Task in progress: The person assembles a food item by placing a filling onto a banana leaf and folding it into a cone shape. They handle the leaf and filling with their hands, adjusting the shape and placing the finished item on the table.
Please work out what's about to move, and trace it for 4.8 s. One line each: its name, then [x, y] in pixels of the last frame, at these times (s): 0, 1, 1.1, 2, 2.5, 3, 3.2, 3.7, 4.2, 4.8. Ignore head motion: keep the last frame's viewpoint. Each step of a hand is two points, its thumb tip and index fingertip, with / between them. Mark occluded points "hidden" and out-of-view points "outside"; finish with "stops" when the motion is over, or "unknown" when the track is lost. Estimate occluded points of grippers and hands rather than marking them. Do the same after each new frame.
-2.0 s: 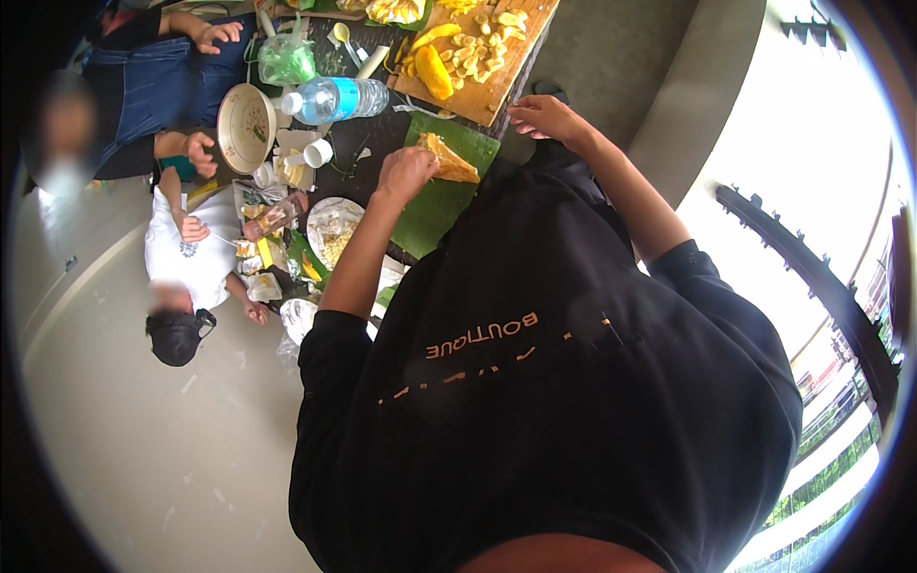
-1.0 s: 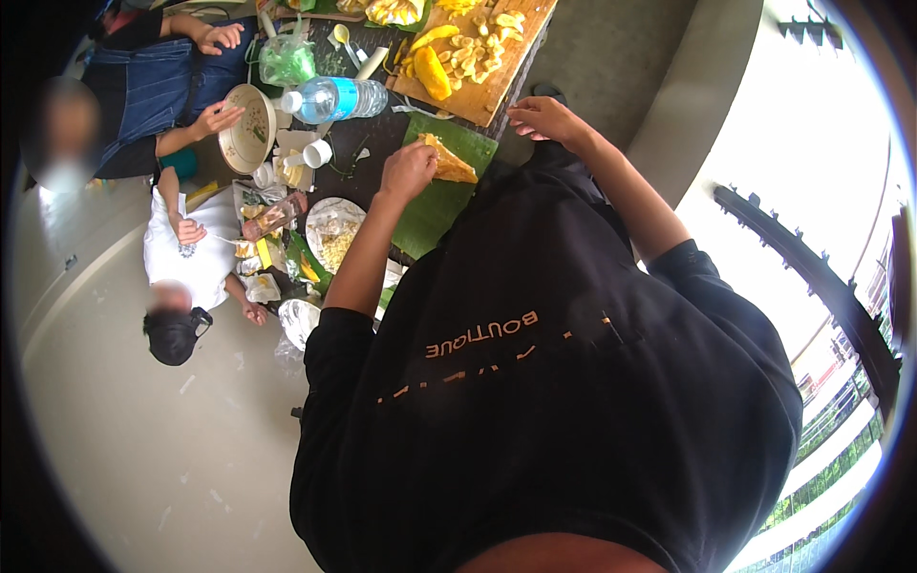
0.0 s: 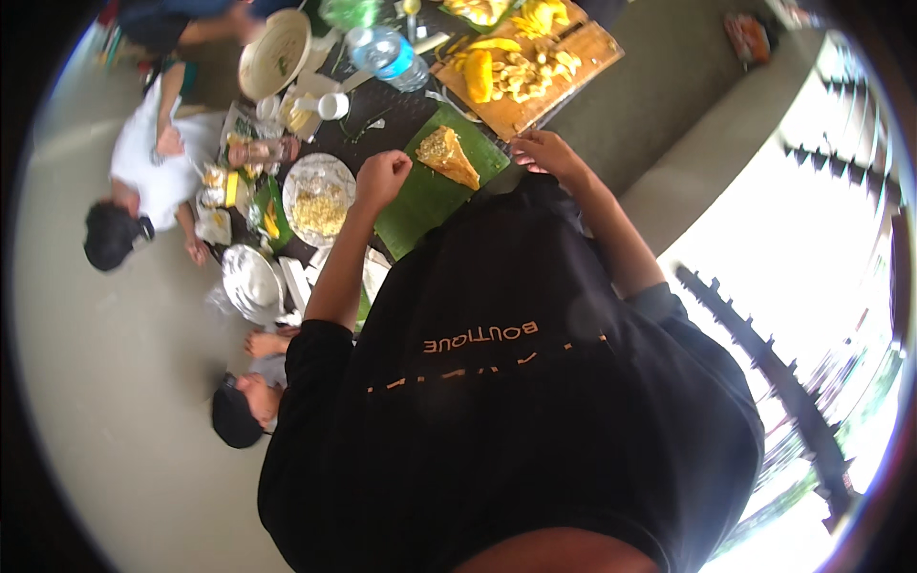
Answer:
left hand: [408, 164]/[403, 162] [314, 250]/[313, 247] [312, 250]/[311, 246] [362, 215]/[363, 211] [431, 219]/[430, 216] [469, 246]/[464, 240] [459, 256]/[455, 248] [388, 349]/[385, 341] [417, 294]/[416, 285] [438, 278]/[439, 271]
right hand: [513, 142]/[511, 147] [436, 171]/[449, 167] [438, 172]/[451, 169] [464, 171]/[474, 171] [528, 139]/[523, 143] [564, 155]/[557, 161] [542, 174]/[535, 180] [454, 241]/[457, 239] [482, 249]/[483, 245] [484, 256]/[485, 255]

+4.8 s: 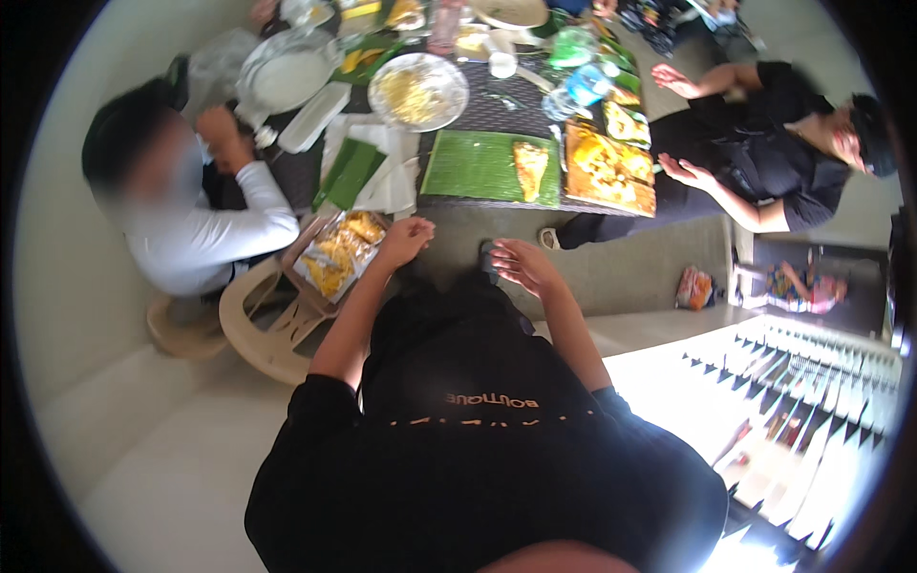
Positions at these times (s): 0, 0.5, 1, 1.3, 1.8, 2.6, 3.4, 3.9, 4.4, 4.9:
left hand: [431, 232]/[432, 229] [426, 226]/[428, 223] [436, 219]/[437, 225] [435, 223]/[430, 232] [438, 244]/[437, 238] [485, 245]/[480, 240] [437, 236]/[436, 231] [432, 220]/[434, 217] [445, 213]/[448, 212] [426, 219]/[428, 217]
right hand: [506, 242]/[496, 245] [494, 237]/[485, 239] [493, 237]/[486, 239] [494, 236]/[487, 240] [499, 226]/[491, 229] [533, 225]/[523, 228] [513, 221]/[504, 224] [517, 229]/[509, 231] [512, 231]/[504, 234] [490, 220]/[485, 225]

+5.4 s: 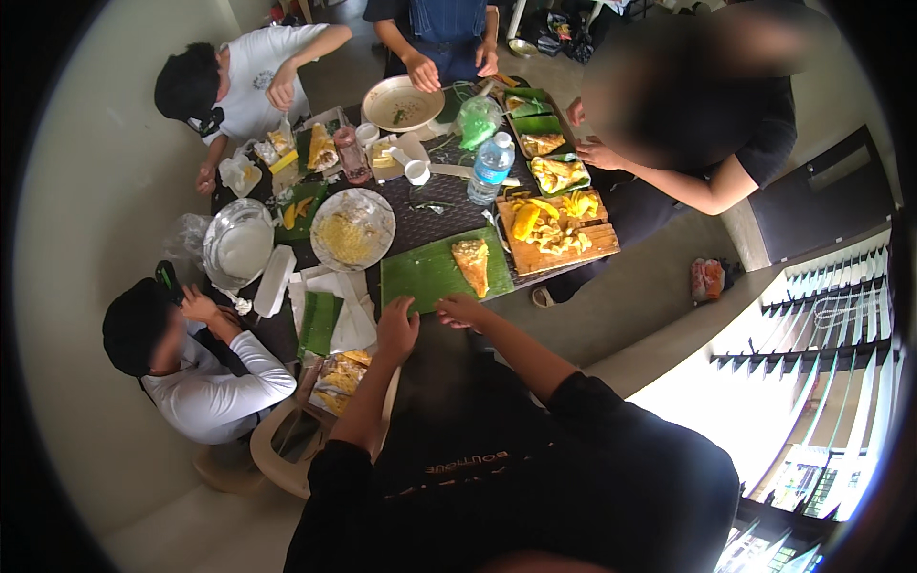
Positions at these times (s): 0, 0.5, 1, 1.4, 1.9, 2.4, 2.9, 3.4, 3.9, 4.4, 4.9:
left hand: [416, 315]/[411, 299] [411, 315]/[399, 290] [404, 315]/[395, 292] [403, 321]/[387, 304] [418, 324]/[404, 311] [415, 320]/[402, 310] [415, 313]/[404, 289] [417, 314]/[403, 289] [411, 312]/[407, 288] stops
right hand: [435, 305]/[437, 311] [409, 301]/[416, 300] [405, 300]/[415, 294] [394, 304]/[404, 307] [416, 318]/[420, 321] [407, 309]/[410, 310] [414, 301]/[417, 300] [419, 301]/[424, 305] [413, 300]/[423, 298] [473, 332]/[476, 324] [478, 318]/[486, 298]

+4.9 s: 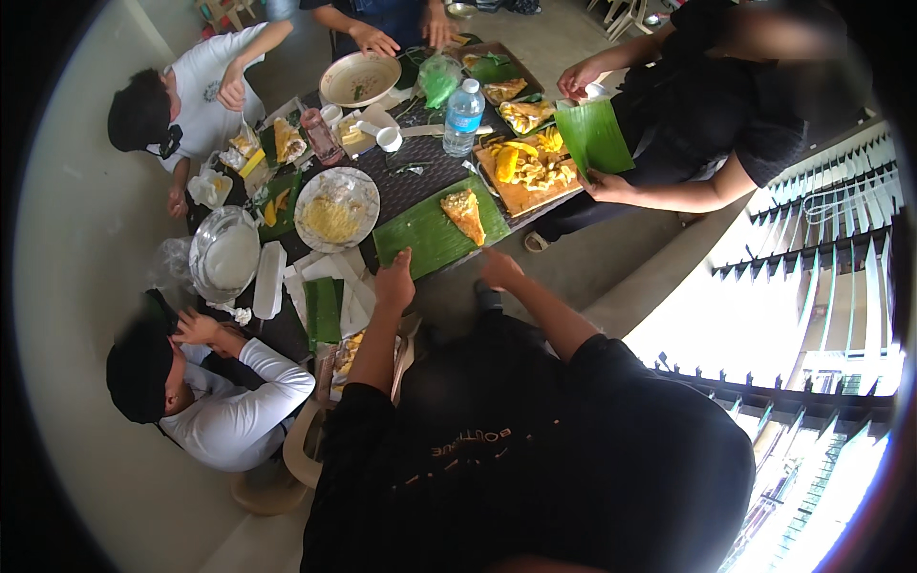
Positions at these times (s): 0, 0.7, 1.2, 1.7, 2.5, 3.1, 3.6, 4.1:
left hand: [403, 276]/[406, 251] [406, 280]/[406, 252] [403, 294]/[403, 263] [401, 292]/[402, 263] [407, 288]/[408, 264] [405, 292]/[408, 266] [399, 303]/[403, 268] [401, 303]/[401, 272]
right hand: [480, 268]/[483, 248] [429, 278]/[428, 261] [426, 298]/[422, 265] [427, 305]/[422, 266] [450, 303]/[424, 266] [448, 309]/[418, 268] [432, 313]/[413, 274] [436, 313]/[411, 273]

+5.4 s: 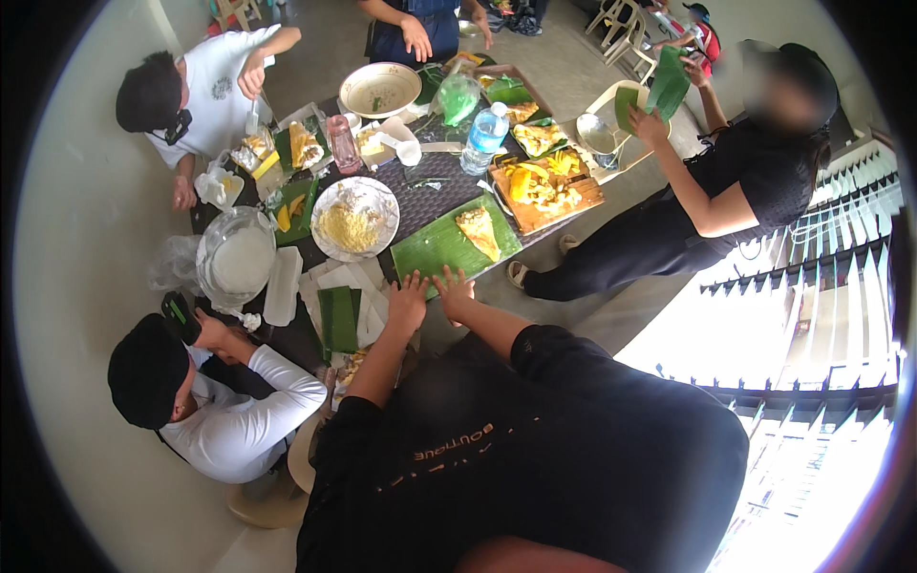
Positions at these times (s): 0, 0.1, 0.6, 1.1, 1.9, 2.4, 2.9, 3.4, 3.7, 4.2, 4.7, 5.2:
left hand: [420, 296]/[424, 277] [420, 297]/[424, 277] [419, 297]/[424, 280] [422, 299]/[427, 281] [415, 298]/[422, 280] [408, 309]/[408, 292] [431, 291]/[425, 281] [428, 319]/[418, 313] [420, 311]/[411, 307] [381, 338]/[378, 331] [365, 327]/[366, 318] [358, 343]/[354, 333]

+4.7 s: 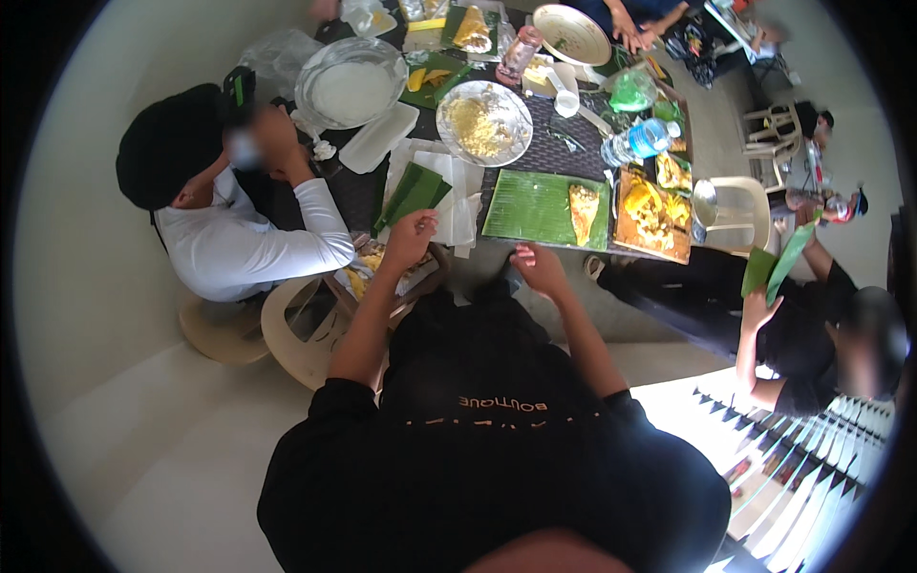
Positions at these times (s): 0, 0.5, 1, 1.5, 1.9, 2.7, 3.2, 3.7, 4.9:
small dark green banana leaf piece: [413, 196] [413, 196] [415, 194] [417, 194] [412, 194] [438, 179] [505, 229] [521, 245] [587, 271]
left hand: [431, 223]/[436, 215] [415, 233]/[415, 222] [416, 223]/[428, 190] [413, 218]/[423, 193] [403, 216]/[419, 199] [414, 190]/[412, 170] [468, 223]/[469, 200] [512, 226]/[517, 202] [569, 270]/[568, 264]
right hand: [515, 258]/[518, 246] [514, 271]/[519, 259] [504, 269]/[508, 259] [507, 261]/[512, 252] [509, 264]/[513, 254] [499, 247]/[498, 238] [512, 234]/[523, 250] [539, 249]/[540, 241] [591, 270]/[588, 268]

